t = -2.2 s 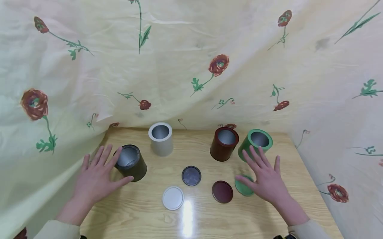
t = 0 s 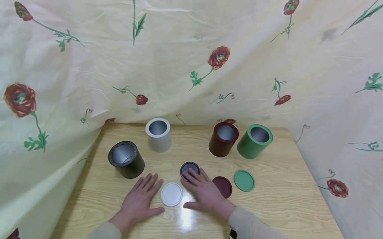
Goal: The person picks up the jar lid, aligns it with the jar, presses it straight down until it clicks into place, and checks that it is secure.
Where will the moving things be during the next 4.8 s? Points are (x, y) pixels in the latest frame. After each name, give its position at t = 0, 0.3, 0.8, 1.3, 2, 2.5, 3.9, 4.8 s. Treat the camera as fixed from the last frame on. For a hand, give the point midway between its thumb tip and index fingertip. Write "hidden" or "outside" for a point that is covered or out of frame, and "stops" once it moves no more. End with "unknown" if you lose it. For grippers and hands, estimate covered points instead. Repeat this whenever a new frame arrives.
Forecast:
white round lid: (171, 194) (171, 194) (171, 194) (172, 195) (172, 196) (175, 192) (169, 153) (158, 133)
left hand: (169, 194) (170, 195) (171, 195) (173, 195) (173, 195) (175, 192) (168, 153) (158, 134)
right hand: (188, 192) (186, 193) (183, 192) (183, 193) (183, 195) (186, 191) (182, 153) (171, 133)

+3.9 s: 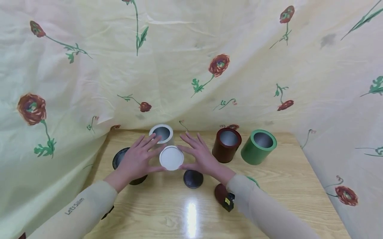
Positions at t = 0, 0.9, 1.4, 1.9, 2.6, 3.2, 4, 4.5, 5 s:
white round lid: (171, 158) (161, 139) stops
left hand: (171, 159) (160, 140) stops
right hand: (184, 158) (174, 139) (173, 135) (173, 135) (172, 136) (172, 136) (169, 135) stops

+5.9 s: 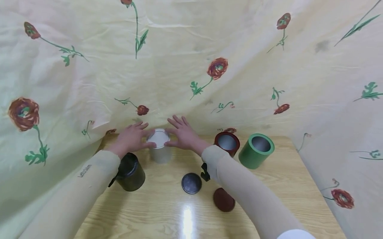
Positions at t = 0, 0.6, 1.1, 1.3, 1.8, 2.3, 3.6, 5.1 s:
left hand: (161, 138) (167, 143) (177, 157) (181, 164) (187, 177) (191, 179) (191, 182) (189, 179)
right hand: (171, 137) (181, 144) (192, 160) (196, 166) (203, 176) (205, 181) (202, 181) (199, 178)

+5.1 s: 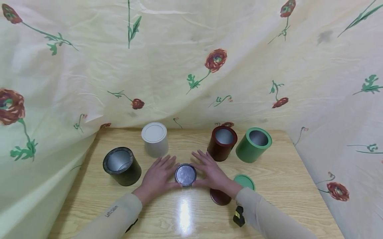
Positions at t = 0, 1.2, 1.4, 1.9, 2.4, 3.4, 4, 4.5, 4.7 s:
black round lid: (186, 175) (179, 162) (173, 160) (158, 158) (147, 159) (126, 154) (120, 157) (118, 159) (118, 159)
left hand: (187, 175) (178, 162) (172, 161) (157, 159) (147, 159) (126, 156) (118, 158) (116, 160) (116, 161)
right hand: (197, 175) (192, 161) (186, 160) (171, 158) (161, 158) (140, 152) (134, 154) (131, 156) (131, 157)

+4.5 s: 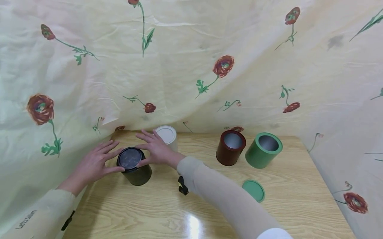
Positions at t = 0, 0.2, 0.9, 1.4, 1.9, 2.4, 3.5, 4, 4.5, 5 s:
left hand: (129, 160) (129, 161) (129, 162) (129, 162) (132, 161) (132, 161) (139, 155) (156, 152) (179, 154) (197, 157)
right hand: (143, 157) (142, 157) (142, 158) (142, 160) (140, 159) (140, 159) (148, 155) (167, 154) (194, 158) (214, 162)

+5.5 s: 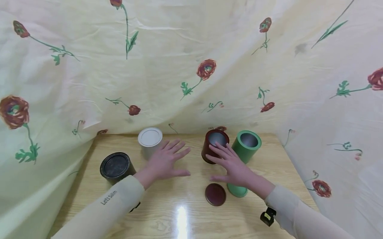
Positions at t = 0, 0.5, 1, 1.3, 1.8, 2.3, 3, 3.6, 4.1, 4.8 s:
dark red round lid: (215, 195) (215, 195) (215, 195) (215, 195) (215, 195) (216, 193) (215, 193) (214, 193) (209, 193) (208, 184)
left hand: (196, 161) (205, 173) (210, 181) (211, 185) (213, 188) (216, 192) (216, 193) (215, 193) (211, 193) (209, 184)
right hand: (214, 168) (223, 179) (227, 186) (228, 188) (228, 190) (227, 192) (225, 193) (223, 194) (219, 193) (218, 184)

